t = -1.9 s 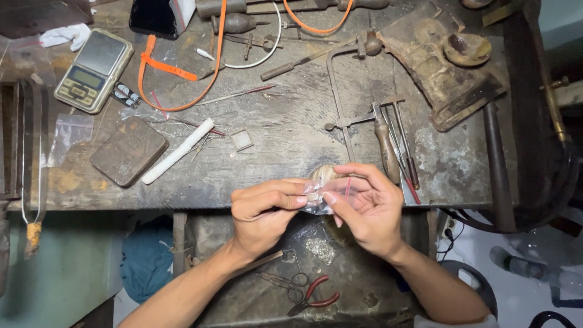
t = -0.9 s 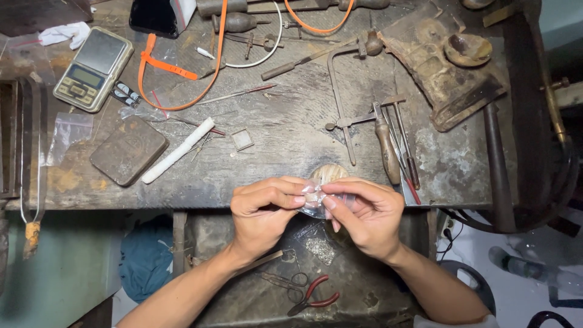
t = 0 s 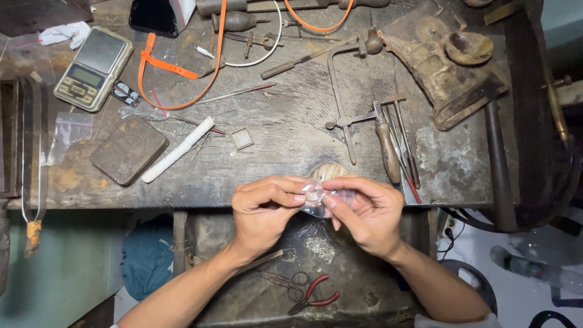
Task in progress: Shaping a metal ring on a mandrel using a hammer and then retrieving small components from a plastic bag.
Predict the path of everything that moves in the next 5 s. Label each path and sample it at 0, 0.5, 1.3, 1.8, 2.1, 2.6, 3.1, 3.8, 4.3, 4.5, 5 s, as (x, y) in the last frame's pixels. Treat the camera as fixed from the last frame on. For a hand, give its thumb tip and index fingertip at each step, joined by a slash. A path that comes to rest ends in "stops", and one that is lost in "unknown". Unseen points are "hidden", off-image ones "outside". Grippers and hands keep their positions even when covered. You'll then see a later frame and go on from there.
small clear plastic zip bag: (326, 199) (326, 198) (326, 198) (327, 198) (326, 198) (326, 198) (327, 196) (332, 183) (337, 122) (343, 114) (343, 114)
silver metal ring: (311, 196) (312, 195) (311, 195) (312, 195) (312, 195) (313, 195) (312, 193) (303, 180) (290, 164) (289, 170) (295, 168)
left hand: (315, 198)/(306, 204) (316, 199)/(305, 203) (316, 200)/(304, 203) (316, 200)/(304, 202) (317, 200)/(305, 203) (316, 198)/(304, 201) (315, 197)/(302, 198) (304, 183)/(292, 165) (296, 174)/(285, 162) (299, 175)/(286, 164) (302, 178)/(282, 150)
right hand: (326, 199)/(325, 186) (327, 200)/(327, 186) (326, 200)/(327, 186) (327, 198)/(327, 185) (327, 199)/(327, 186) (326, 199)/(327, 185) (327, 197)/(327, 183) (344, 186)/(346, 172) (344, 178)/(366, 141) (343, 177)/(358, 148) (339, 180)/(353, 153)

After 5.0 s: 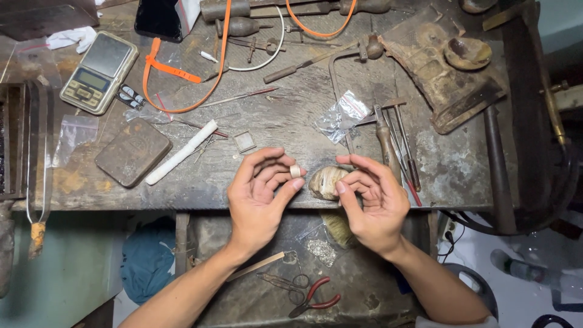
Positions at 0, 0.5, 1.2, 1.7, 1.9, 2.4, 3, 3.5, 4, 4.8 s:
long tapered steel ring mandrel: (237, 8) (237, 8) (237, 8) (237, 8) (237, 8) (237, 8) (237, 8) outside outside outside
left hand: (302, 180)/(283, 152) (292, 179)/(293, 153) (315, 203)/(308, 174) (326, 216)/(319, 189) (324, 211)/(317, 185) (308, 153)/(309, 133) (258, 20)/(266, 16) (256, 11)/(261, 25) (283, 12)/(284, 7) (342, 20)/(307, 31)
right hand: (338, 182)/(352, 155) (336, 183)/(348, 160) (314, 207)/(315, 198) (354, 184)/(358, 173) (342, 187)/(349, 177) (332, 187)/(336, 182) (328, 191)/(332, 183) (328, 192)/(331, 184) (326, 191)/(328, 184) (323, 193)/(325, 183)

